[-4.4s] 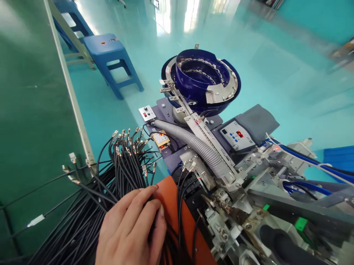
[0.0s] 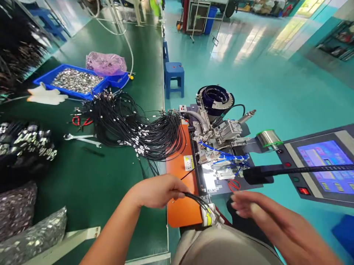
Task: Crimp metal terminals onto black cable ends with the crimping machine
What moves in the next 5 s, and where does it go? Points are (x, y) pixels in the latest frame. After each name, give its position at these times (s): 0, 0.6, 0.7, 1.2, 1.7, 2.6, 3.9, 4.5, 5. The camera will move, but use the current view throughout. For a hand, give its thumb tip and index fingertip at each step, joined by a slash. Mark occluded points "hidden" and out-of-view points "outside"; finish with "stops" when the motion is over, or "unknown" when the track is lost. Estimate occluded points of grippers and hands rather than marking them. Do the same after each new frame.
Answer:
small bunch of black cables with metal terminals: (185, 194) (177, 235) (180, 238) (178, 246) (181, 230) (180, 227) (176, 226) (174, 223) (175, 221)
left hand: (185, 196)/(192, 203) (170, 245)/(183, 245) (171, 243)/(181, 247) (193, 244)/(200, 261) (197, 217)/(195, 209) (200, 219)/(193, 208) (204, 222)/(193, 213) (202, 217)/(192, 210) (203, 216)/(193, 209)
right hand: (250, 211)/(236, 200) (186, 258)/(196, 252) outside/(197, 260) outside outside (224, 254)/(229, 263) outside (212, 261)/(216, 264) (214, 262)/(219, 263)

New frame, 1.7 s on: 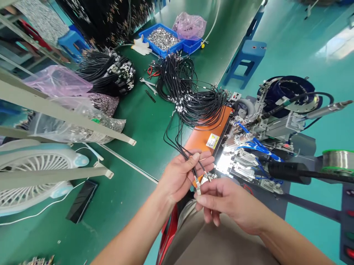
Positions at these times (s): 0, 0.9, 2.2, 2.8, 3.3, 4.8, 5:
single black cable: hidden hidden hidden hidden hidden (196, 157) (187, 162)
left hand: (200, 155)/(201, 153) (202, 157)/(200, 150) (205, 159)/(198, 153) (204, 158)/(198, 152) (205, 157)/(200, 151) (191, 171)/(201, 171) (188, 178)/(186, 180)
right hand: (197, 200)/(199, 208) (207, 183)/(207, 195) (198, 183)/(197, 193) (196, 182)/(196, 191) (196, 186)/(198, 192) (252, 217)/(245, 214) (249, 212)/(242, 210)

